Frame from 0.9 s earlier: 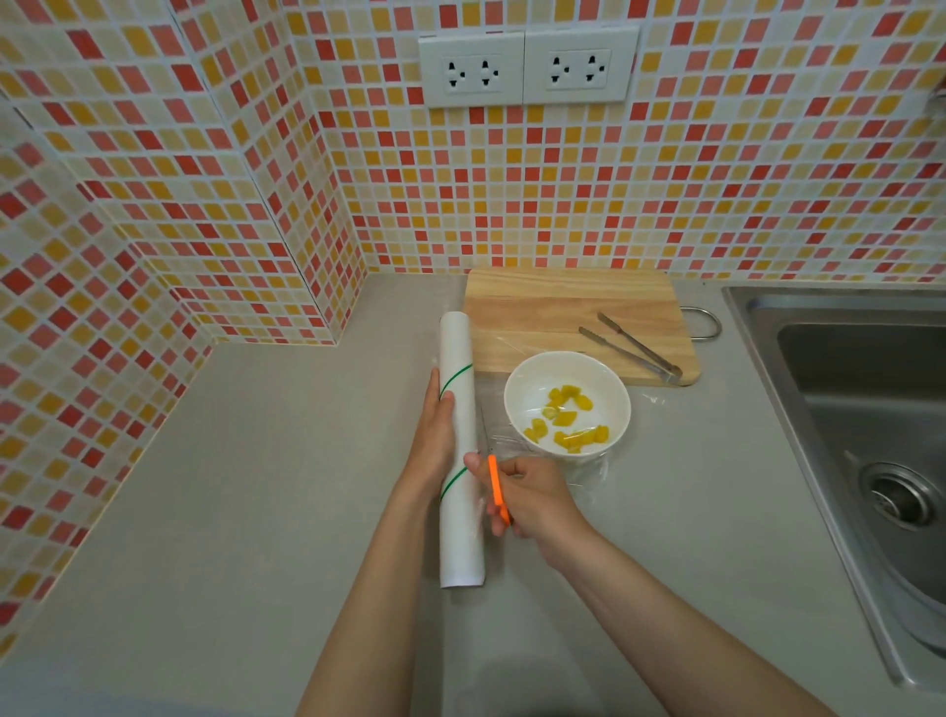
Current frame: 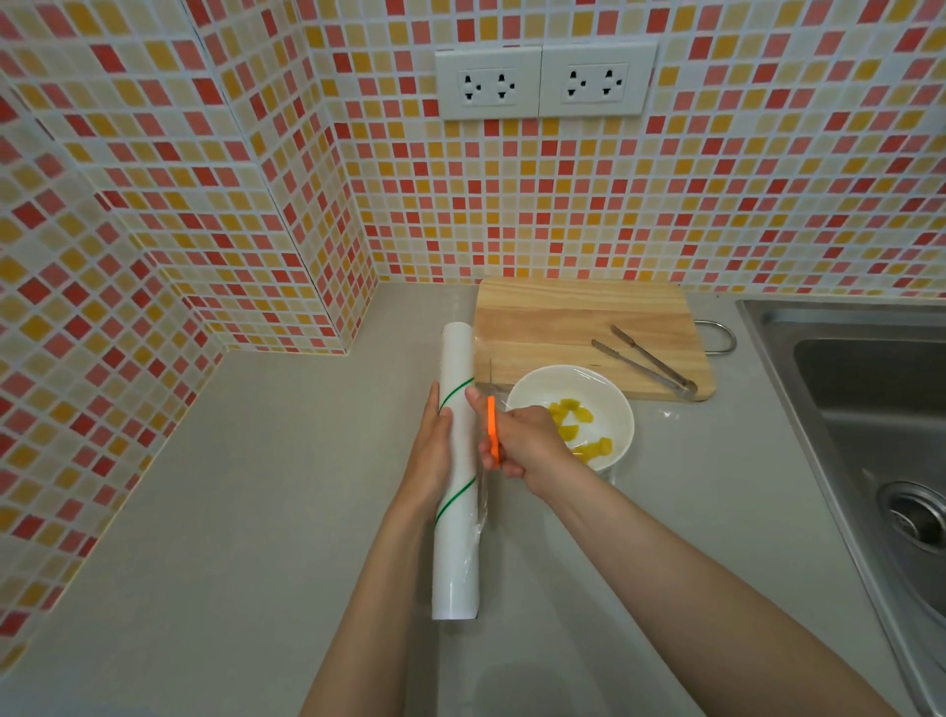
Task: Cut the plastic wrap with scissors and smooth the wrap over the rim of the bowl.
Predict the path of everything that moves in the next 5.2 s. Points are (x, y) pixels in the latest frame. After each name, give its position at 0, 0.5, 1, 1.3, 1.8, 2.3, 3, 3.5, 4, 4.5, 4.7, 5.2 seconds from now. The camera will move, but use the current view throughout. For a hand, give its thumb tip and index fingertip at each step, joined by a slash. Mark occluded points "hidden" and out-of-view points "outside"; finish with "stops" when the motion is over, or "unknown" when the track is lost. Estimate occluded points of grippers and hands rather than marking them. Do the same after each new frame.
white plastic wrap roll with green bands: (458, 469) (450, 478) (428, 495) (445, 491) (450, 491) (442, 488) stops
orange-handled scissors: (492, 418) (491, 378) (491, 339) (615, 338) (673, 460) (704, 454) stops
white bowl of yellow fruit pieces: (571, 418) (571, 418) (571, 418) (571, 418) (571, 418) (577, 402) (597, 419) (594, 413) (597, 422) (604, 432) (606, 433) (617, 424)
clear sheet of plastic wrap: (572, 430) (572, 430) (572, 430) (572, 430) (572, 430) (574, 418) (592, 430) (589, 422) (593, 429) (599, 439) (602, 440) (616, 428)
left hand: (446, 409)/(440, 378) (439, 414)/(434, 383) (413, 438)/(402, 397) (448, 439)/(422, 400) (465, 439)/(431, 404) (497, 396)/(499, 403) (521, 371)/(512, 410) (520, 378)/(517, 409) (528, 406)/(531, 412) (533, 396)/(520, 386) (506, 380)/(515, 379) (529, 412)/(526, 384)
right hand: (463, 388)/(487, 432) (464, 354)/(483, 389) (469, 330)/(481, 363) (605, 349)/(605, 370) (683, 474)/(691, 478) (617, 402)/(633, 384) (585, 357)/(593, 385) (608, 372)/(605, 396) (596, 400)/(596, 397) (596, 384)/(598, 405) (615, 382)/(603, 391) (618, 383)/(597, 372)

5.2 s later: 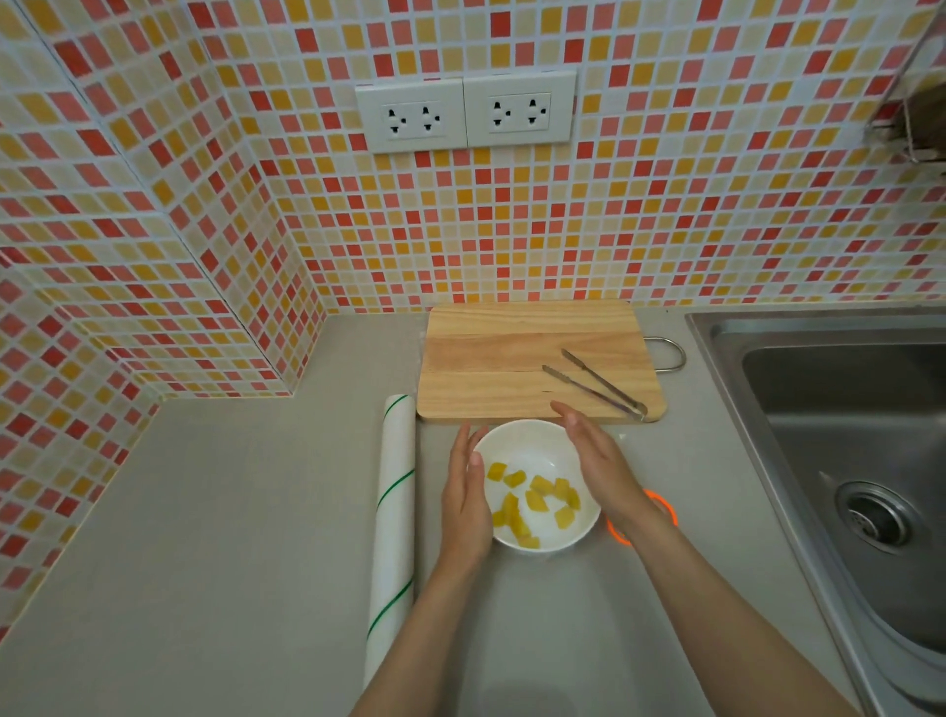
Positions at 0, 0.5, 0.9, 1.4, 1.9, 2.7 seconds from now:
white bowl of yellow fruit pieces: (535, 485) (533, 480) (527, 471) (520, 465) (527, 459) (526, 460)
clear sheet of plastic wrap: (535, 488) (533, 483) (527, 471) (520, 465) (527, 459) (526, 460)
left hand: (475, 451)/(472, 421) (439, 457)/(445, 438) (448, 454)/(452, 442) (452, 442)/(473, 431) (456, 425)/(481, 414) (463, 423)/(473, 404)
right hand: (563, 414)/(544, 403) (635, 421)/(596, 416) (605, 459)/(574, 435) (579, 396)/(537, 400) (592, 407)/(553, 404) (584, 407)/(546, 401)

